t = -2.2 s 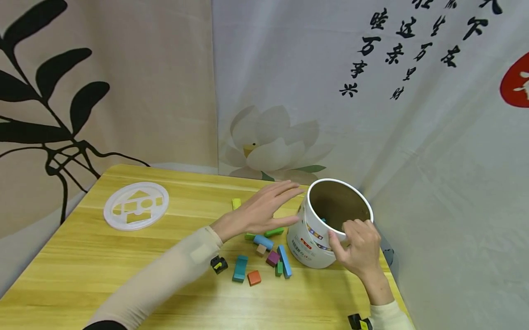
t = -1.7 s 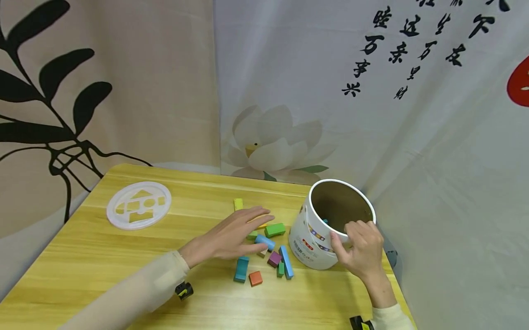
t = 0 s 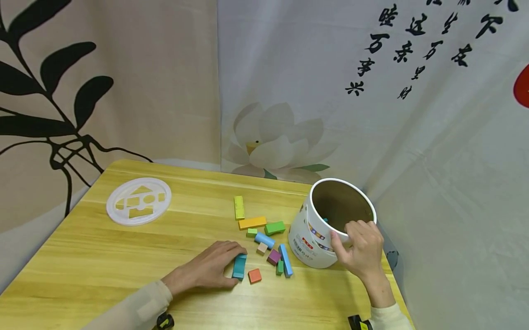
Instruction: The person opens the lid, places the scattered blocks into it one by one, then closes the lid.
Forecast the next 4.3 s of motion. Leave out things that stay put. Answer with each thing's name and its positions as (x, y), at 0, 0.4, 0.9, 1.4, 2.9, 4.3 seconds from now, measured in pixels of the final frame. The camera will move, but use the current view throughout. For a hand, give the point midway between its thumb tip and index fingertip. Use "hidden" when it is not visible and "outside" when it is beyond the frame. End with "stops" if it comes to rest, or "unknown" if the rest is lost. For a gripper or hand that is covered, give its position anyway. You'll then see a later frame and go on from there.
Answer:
teal arch block: (239, 267) (241, 258) (254, 235) (269, 210) hidden hidden
left hand: (240, 266) (242, 259) (254, 237) (270, 212) (338, 194) (269, 240)

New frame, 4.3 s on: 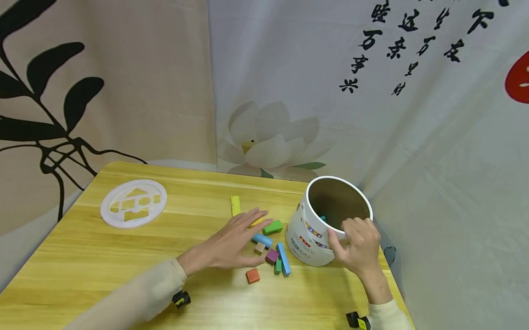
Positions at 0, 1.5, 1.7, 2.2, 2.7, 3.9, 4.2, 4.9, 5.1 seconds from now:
red-orange square block: (252, 276) (249, 281) (248, 281) (261, 257) (285, 224) (336, 197) hidden hidden hidden
left hand: (266, 239) (250, 284) (249, 284) (263, 259) (286, 227) (338, 200) (339, 196) (290, 196) (269, 197)

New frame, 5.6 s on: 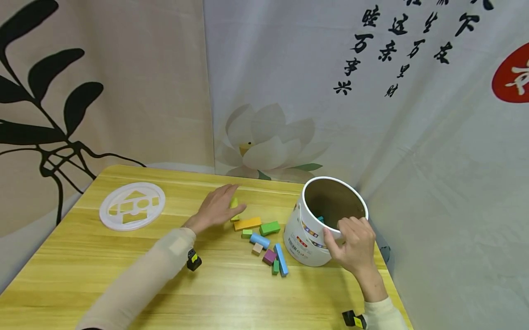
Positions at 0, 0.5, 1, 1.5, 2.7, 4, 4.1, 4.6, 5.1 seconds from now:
long lemon-yellow block: (234, 206) (233, 206) (231, 205) (229, 204) (294, 175) hidden hidden hidden hidden
left hand: (239, 195) (231, 207) (227, 213) (226, 207) (293, 181) (308, 191) (301, 190) (256, 190) (240, 219)

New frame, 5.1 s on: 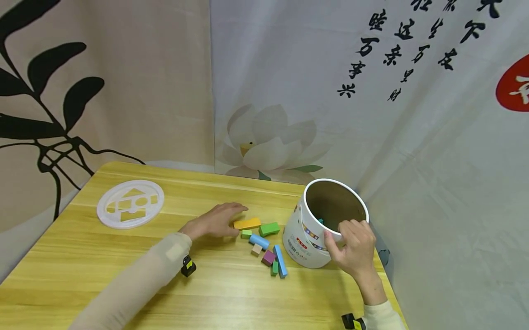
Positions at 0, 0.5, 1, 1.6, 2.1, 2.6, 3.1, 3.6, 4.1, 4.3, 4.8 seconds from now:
long orange-yellow block: (247, 224) (247, 223) (242, 223) (244, 205) (262, 189) (296, 183) (323, 191) (328, 224) stops
left hand: (240, 219) (242, 224) (237, 226) (240, 208) (257, 192) (289, 186) (316, 194) (334, 197) (323, 197) (311, 195) (281, 201)

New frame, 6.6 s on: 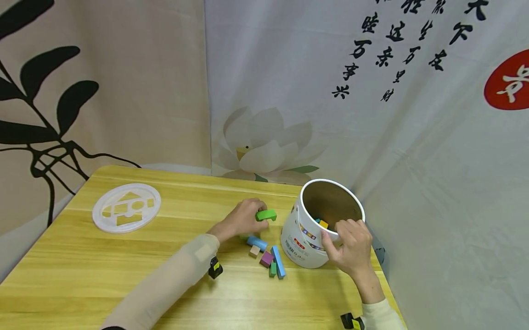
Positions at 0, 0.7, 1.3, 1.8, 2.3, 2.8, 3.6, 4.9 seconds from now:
green arch block: (266, 215) (272, 186) (316, 179) (332, 193) hidden hidden hidden hidden
left hand: (263, 218) (269, 188) (311, 182) (329, 194) (329, 194) (314, 196) (270, 208) (241, 236)

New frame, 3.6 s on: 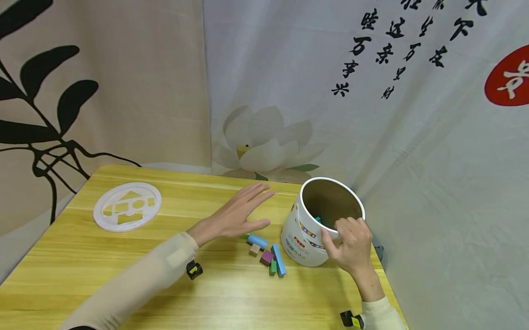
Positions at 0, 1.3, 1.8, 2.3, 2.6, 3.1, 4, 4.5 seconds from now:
small lime-green cube: (245, 237) (244, 234) (243, 226) (268, 205) (288, 191) (321, 192) hidden hidden
left hand: (270, 206) (241, 235) (241, 227) (264, 206) (285, 194) (317, 194) (314, 196) (280, 206)

